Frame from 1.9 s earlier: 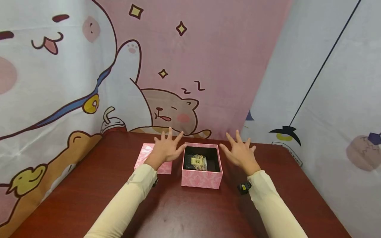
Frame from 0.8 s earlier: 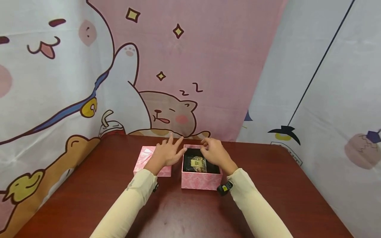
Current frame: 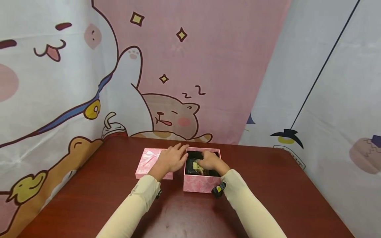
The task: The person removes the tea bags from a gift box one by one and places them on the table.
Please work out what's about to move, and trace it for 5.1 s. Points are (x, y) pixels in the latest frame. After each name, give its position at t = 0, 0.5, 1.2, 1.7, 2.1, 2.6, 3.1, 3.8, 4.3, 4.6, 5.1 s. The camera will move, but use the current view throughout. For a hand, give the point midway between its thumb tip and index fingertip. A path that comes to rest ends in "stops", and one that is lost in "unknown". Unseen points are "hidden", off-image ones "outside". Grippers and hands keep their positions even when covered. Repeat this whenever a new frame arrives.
yellow-label tea bag: (196, 167) (195, 167) (194, 168) (196, 161) (203, 153) (221, 147) (233, 152) (229, 165) (229, 167) stops
right hand: (204, 158) (204, 162) (204, 163) (204, 156) (209, 150) (230, 145) (242, 150) (236, 164) (237, 164) (238, 164) (239, 166)

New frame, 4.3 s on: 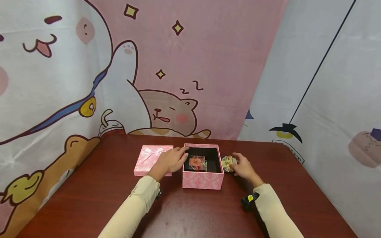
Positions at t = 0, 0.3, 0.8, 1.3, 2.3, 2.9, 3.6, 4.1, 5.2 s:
red-label tea bag: (196, 163) (196, 163) (196, 163) (196, 163) (194, 162) (193, 160) (202, 151) (232, 145) (246, 165)
right hand: (236, 160) (236, 160) (238, 162) (226, 147) (201, 162) (201, 160) (213, 148) (245, 142) (260, 162)

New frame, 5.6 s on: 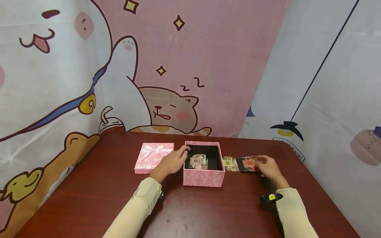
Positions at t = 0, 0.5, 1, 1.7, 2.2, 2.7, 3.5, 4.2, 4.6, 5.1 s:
right hand: (262, 161) (264, 161) (265, 159) (247, 149) (224, 143) (210, 146) (204, 151) (202, 152) (203, 151) (199, 153)

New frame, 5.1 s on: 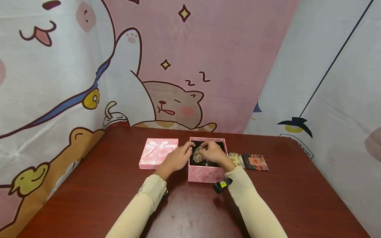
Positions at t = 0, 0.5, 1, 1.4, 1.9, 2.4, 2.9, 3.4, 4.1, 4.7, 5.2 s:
beige-label tea bag: (199, 155) (201, 154) (204, 151) (210, 148) (221, 147) (235, 147) (255, 149) (269, 154) (281, 161) (280, 163) (281, 164)
right hand: (204, 149) (207, 150) (212, 146) (219, 144) (231, 144) (247, 143) (268, 146) (282, 152) (295, 159) stops

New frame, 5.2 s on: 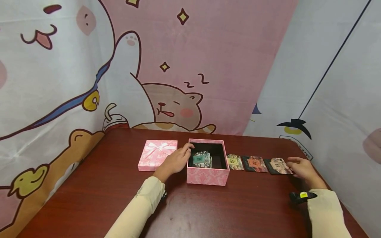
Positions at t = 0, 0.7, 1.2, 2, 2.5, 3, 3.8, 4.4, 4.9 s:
teal-label tea bag: (201, 159) (201, 159) (201, 159) (201, 159) (201, 159) (199, 159) (197, 157) (210, 147) (222, 147)
right hand: (294, 161) (271, 143) (248, 142) (218, 140) (208, 148) (207, 151) (204, 154) (219, 145) (233, 145)

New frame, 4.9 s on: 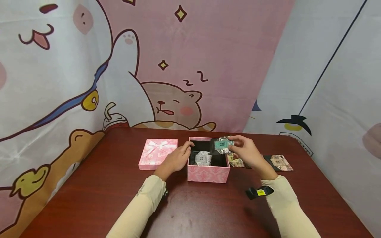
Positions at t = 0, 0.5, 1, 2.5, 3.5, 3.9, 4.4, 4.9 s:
teal-label tea bag: (221, 145) (234, 150) (243, 154) (240, 175) (237, 165) stops
right hand: (232, 143) (246, 146) (257, 151) (251, 169) (222, 147) (209, 148) (206, 155) (206, 154)

